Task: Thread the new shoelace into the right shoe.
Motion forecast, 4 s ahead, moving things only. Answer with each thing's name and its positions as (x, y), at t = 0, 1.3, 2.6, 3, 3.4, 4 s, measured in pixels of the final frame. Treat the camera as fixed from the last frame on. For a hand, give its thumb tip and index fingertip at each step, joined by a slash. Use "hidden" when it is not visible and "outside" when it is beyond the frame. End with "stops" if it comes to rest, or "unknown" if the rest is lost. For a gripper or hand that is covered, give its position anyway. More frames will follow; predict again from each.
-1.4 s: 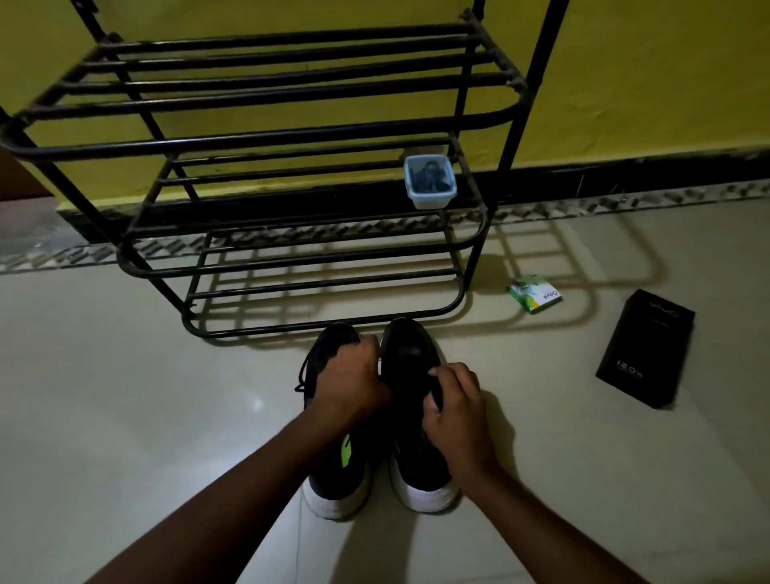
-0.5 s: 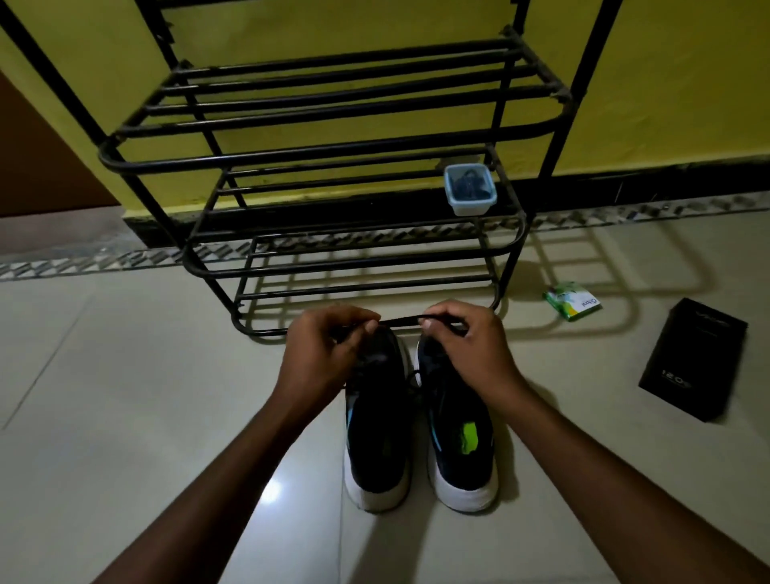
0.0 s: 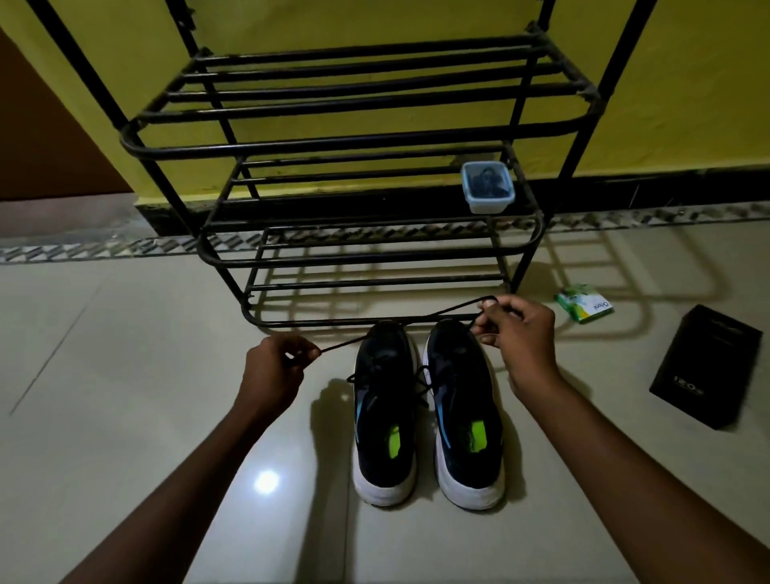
black shoelace: (407, 323) (472, 367) (471, 365) (495, 376) (494, 348) (498, 348)
left hand: (311, 354)/(315, 357) (466, 364)/(456, 368) (467, 369)/(455, 347) (466, 369)/(442, 328) (464, 367)/(437, 332) (455, 368)/(447, 353)
right hand: (487, 303)/(482, 309) (486, 377)/(485, 364) (487, 366)/(479, 344) (512, 356)/(489, 354) (502, 339)/(504, 350) (506, 335)/(518, 350)

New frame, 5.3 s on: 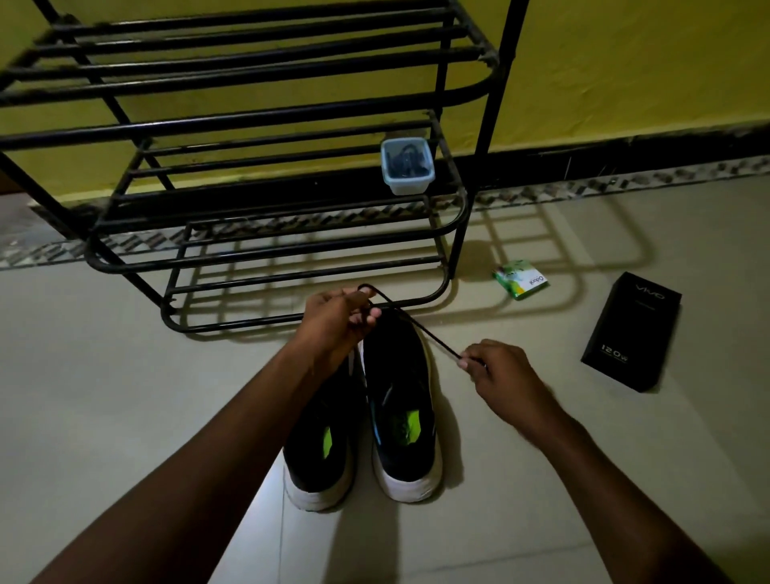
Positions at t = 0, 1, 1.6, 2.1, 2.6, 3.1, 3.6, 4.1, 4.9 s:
black shoelace: (411, 320) (418, 314) (401, 317) (399, 321) (398, 327) (392, 354) (373, 360) (382, 359) (379, 334)
left hand: (368, 296)/(374, 294) (375, 370)/(381, 370) (373, 369)/(371, 370) (364, 359)/(372, 364) (355, 357)/(363, 362) (361, 363)/(344, 364) (339, 355)/(342, 360) (377, 375)/(373, 360) (373, 327)/(373, 329)
right hand: (464, 360)/(467, 373) (420, 353)/(422, 352) (380, 362)/(389, 352) (379, 360)/(388, 364) (395, 380)/(405, 353) (412, 386)/(412, 366) (419, 385)/(414, 365) (417, 387)/(413, 365) (384, 360)/(386, 322)

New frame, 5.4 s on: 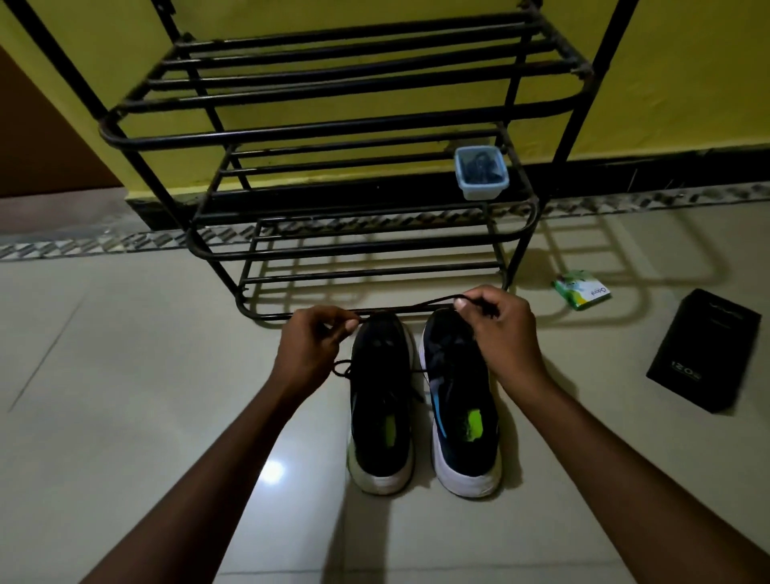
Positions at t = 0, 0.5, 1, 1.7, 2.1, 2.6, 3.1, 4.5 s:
black shoelace: (409, 309) (417, 324) (450, 354) (472, 359) (474, 361) (470, 359) (491, 364) (496, 332)
left hand: (354, 322)/(360, 320) (354, 340)/(354, 344) (442, 360)/(435, 359) (462, 363)/(458, 362) (464, 360)/(466, 361) (465, 362)/(459, 362) (463, 368)/(427, 334) (485, 359)/(475, 321)
right hand: (457, 300)/(458, 307) (467, 314)/(466, 302) (463, 376)/(464, 348) (479, 368)/(483, 358) (481, 368)/(484, 358) (480, 364)/(483, 357) (496, 342)/(489, 345) (507, 306)/(502, 311)

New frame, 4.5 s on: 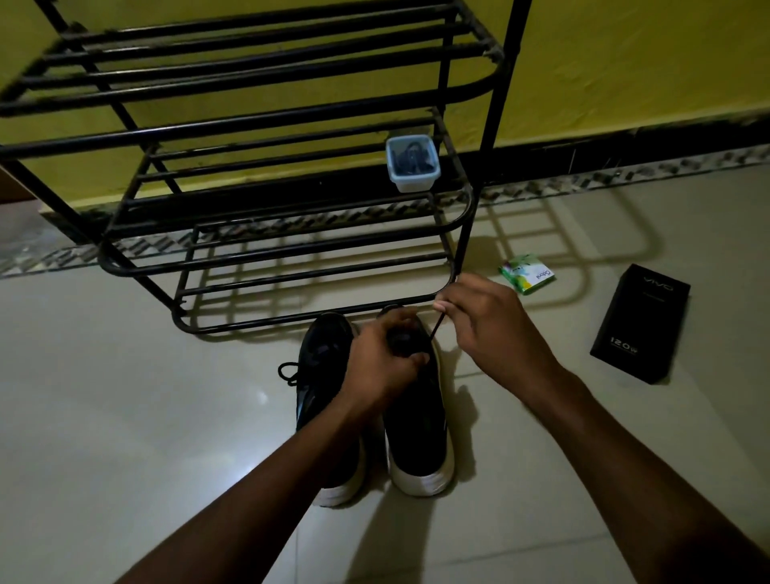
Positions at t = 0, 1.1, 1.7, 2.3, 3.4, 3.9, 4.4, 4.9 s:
black shoelace: (436, 328) (429, 328) (439, 343) (401, 360) (394, 366) (391, 369) (395, 365) (395, 363)
left hand: (428, 355)/(417, 317) (391, 299)/(401, 300) (403, 390)/(396, 383) (380, 375)/(385, 372) (354, 355)/(364, 352) (369, 367)/(361, 365) (386, 367)/(386, 348) (381, 368)/(381, 358)
right hand: (441, 300)/(438, 305) (471, 374)/(476, 389) (451, 359)/(449, 357) (400, 364)/(402, 355) (410, 387)/(412, 364) (423, 384)/(424, 372) stops

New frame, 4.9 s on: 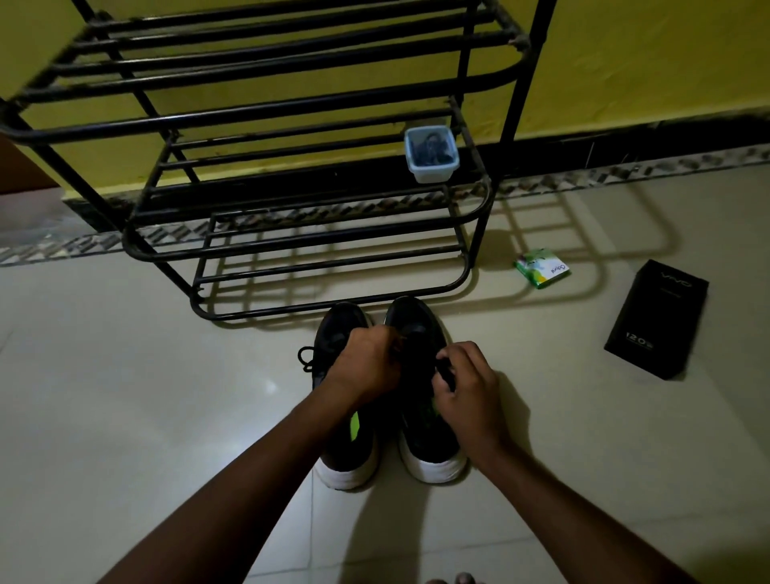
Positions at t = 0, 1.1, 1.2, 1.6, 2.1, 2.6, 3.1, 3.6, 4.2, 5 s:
black shoelace: (409, 353) (373, 314) (381, 306) (415, 355) (436, 352) (436, 354) (438, 353) (437, 353) (434, 352) (468, 325)
left hand: (395, 358)/(395, 348) (305, 339)/(310, 338) (314, 335)/(314, 337) (400, 357)/(387, 355) (419, 360)/(403, 359) (427, 351)/(418, 352) (429, 355)/(421, 350) (433, 356)/(426, 350) (431, 355)/(419, 341) (426, 367)/(400, 327)
right hand: (440, 375)/(438, 358) (429, 298)/(425, 302) (425, 305)/(424, 300) (429, 371)/(428, 347) (444, 362)/(445, 353) (444, 361)/(445, 351) (445, 362)/(444, 351) (442, 362)/(445, 351) (444, 349)/(444, 345) (496, 302)/(491, 316)

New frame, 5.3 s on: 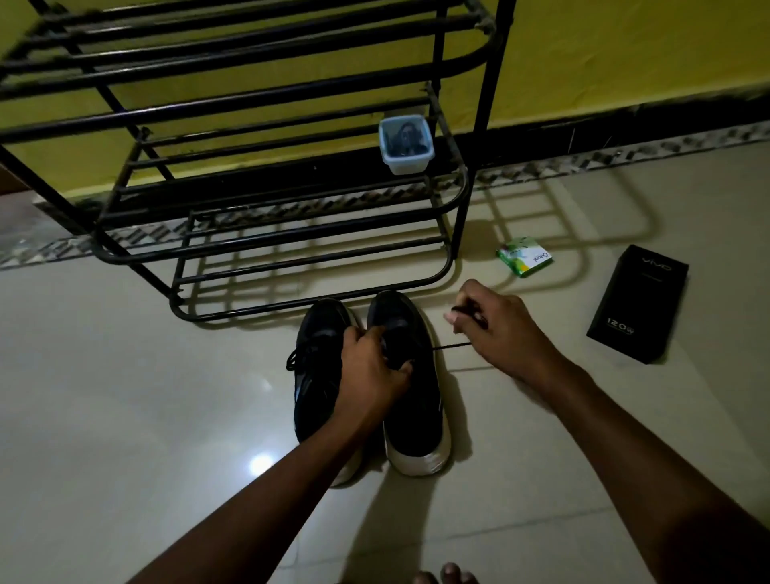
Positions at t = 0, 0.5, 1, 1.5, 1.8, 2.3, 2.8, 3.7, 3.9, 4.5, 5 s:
black shoelace: (450, 344) (439, 325) (436, 339) (437, 309) (428, 334) (396, 357) (393, 362) (388, 360) (389, 360) (387, 342) (378, 352)
left hand: (411, 360)/(387, 324) (443, 346)/(440, 312) (378, 314)/(382, 316) (395, 374)/(389, 372) (390, 369)/(386, 369) (387, 371)/(387, 369) (386, 369)/(386, 366) (379, 370)/(385, 361) (378, 372)/(383, 366) (343, 320)/(347, 313) (352, 303)/(351, 327)
right hand: (452, 313)/(462, 317) (450, 306)/(444, 307) (473, 360)/(471, 370) (442, 348)/(447, 345) (420, 355)/(427, 349) (406, 363)/(396, 349) (398, 365)/(395, 354) (395, 366)/(401, 355) (392, 366)/(401, 351) (413, 374)/(420, 350) (418, 369)/(427, 355)

